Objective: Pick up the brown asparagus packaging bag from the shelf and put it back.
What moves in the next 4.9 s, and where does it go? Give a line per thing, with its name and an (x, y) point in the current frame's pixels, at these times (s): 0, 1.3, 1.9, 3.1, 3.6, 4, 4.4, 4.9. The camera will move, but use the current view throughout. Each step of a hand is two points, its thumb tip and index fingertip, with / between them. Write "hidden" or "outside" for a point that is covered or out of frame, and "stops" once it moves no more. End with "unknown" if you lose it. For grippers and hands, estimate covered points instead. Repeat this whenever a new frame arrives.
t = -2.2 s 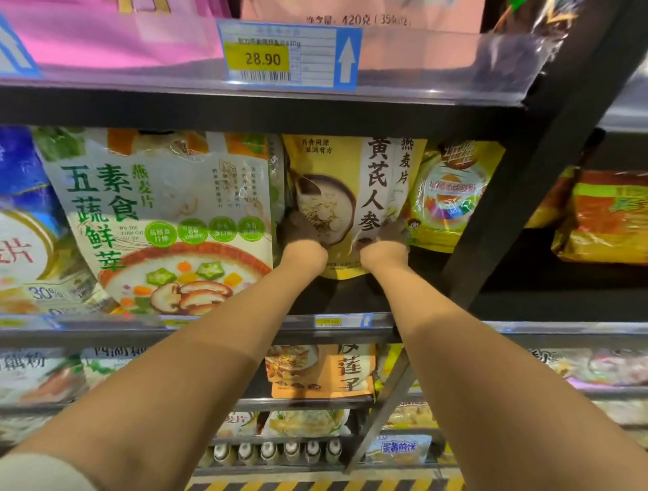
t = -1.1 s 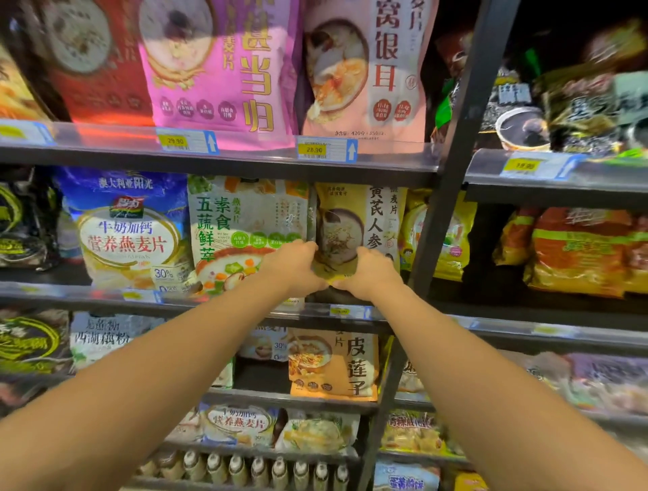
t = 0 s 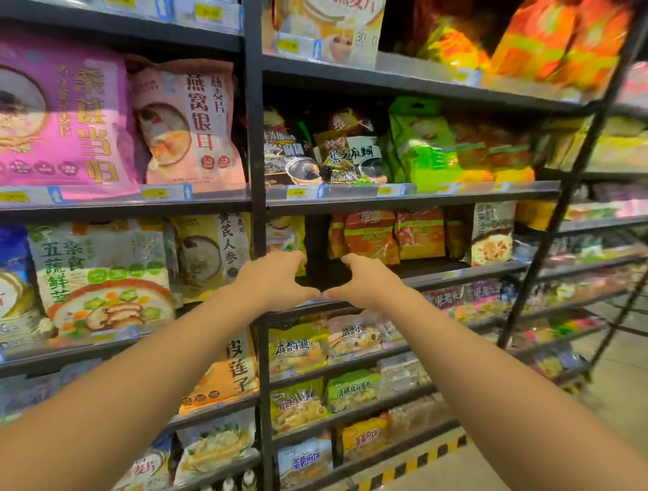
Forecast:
left hand: (323, 289)/(308, 251) (501, 248)/(486, 231) (513, 239)/(490, 228) (494, 252)/(479, 248) (491, 253)/(473, 240) (487, 254)/(477, 249) (489, 254)/(472, 248) (497, 245)/(476, 242)
right hand: (321, 291)/(342, 251) (514, 247)/(530, 232) (523, 237)/(528, 225) (502, 247)/(504, 238) (498, 250)/(497, 245) (494, 251)/(493, 246) (496, 251)/(493, 245) (504, 243)/(498, 239)

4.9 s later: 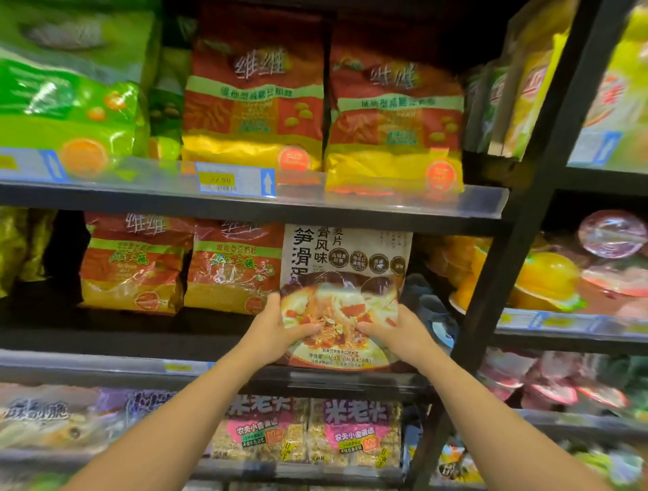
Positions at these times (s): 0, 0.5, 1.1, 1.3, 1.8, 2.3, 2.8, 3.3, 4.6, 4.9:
brown asparagus oatmeal bag: (343, 286) (312, 318) (91, 403) outside outside hidden hidden hidden outside outside
left hand: (320, 326)/(292, 307) (283, 369)/(251, 338) outside outside unknown
right hand: (358, 324)/(370, 309) (333, 362)/(350, 336) outside/(217, 396) outside/(71, 435) outside outside unknown

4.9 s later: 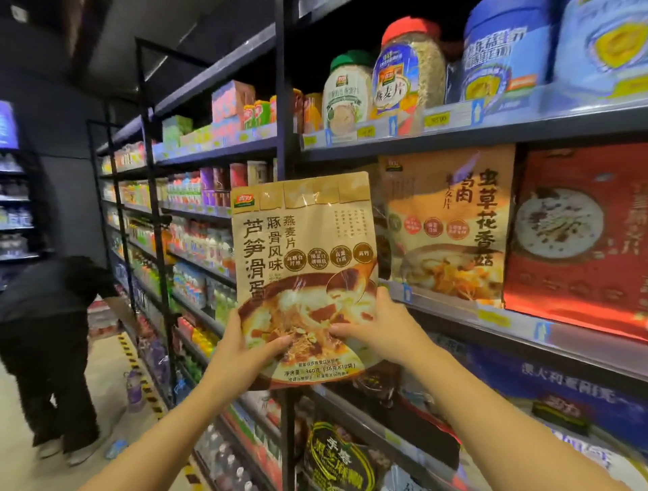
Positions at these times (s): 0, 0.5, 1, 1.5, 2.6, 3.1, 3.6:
brown asparagus oatmeal bag: (307, 279) (321, 236) (342, 222) (360, 214) (353, 218) (358, 213) (366, 216)
left hand: (291, 338)/(257, 301) (301, 276)/(284, 252) (316, 248)/(311, 232) (339, 243)/(331, 226) (341, 250)/(329, 232) (338, 246)/(330, 229) (349, 247)/(340, 235)
right hand: (328, 326)/(366, 296) (331, 273)/(372, 255) (343, 249)/(390, 238) (362, 240)/(418, 225) (369, 273)/(397, 264) (380, 272)/(398, 263) (386, 264)/(399, 259)

